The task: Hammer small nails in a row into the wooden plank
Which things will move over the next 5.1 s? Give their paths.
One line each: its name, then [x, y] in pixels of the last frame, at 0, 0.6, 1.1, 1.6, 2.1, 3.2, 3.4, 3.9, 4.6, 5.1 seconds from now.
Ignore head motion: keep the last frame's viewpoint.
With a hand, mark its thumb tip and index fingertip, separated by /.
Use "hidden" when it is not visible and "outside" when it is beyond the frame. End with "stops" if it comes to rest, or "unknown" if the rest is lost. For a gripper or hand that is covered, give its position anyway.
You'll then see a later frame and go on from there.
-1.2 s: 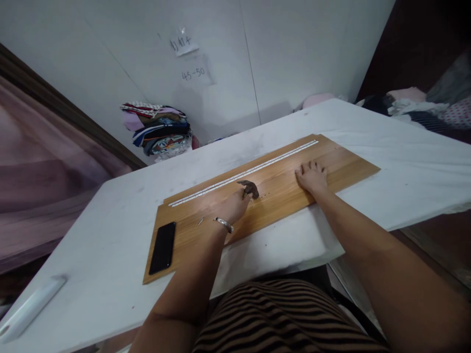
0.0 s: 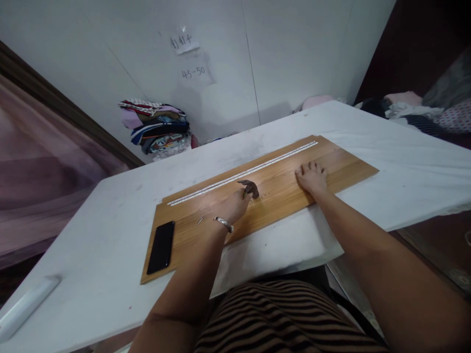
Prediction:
right hand: [298, 170]/[302, 169] [284, 173]/[287, 169] [280, 175]/[283, 174] stops

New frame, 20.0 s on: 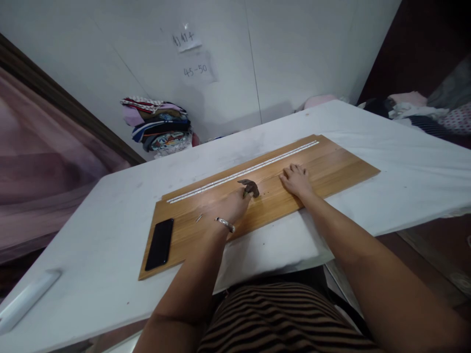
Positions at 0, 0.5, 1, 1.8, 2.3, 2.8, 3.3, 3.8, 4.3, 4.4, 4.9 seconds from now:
claw hammer with yellow and black handle: [250, 187] [249, 187] [239, 208] [272, 191] [272, 194] [272, 196] [274, 198] [272, 199] [276, 198] stops
left hand: [250, 194]/[250, 198] [251, 194]/[250, 197] [249, 175]/[251, 185] [216, 200]/[220, 200] [211, 205]/[214, 202] [219, 195]/[219, 191] [222, 196]/[220, 193] stops
right hand: [281, 175]/[283, 175] [282, 175]/[283, 175] [283, 173]/[280, 172] [262, 198]/[267, 194] [267, 201]/[269, 198] [268, 205]/[267, 200] [269, 206]/[266, 197] [268, 208]/[264, 197] [271, 207]/[268, 196] stops

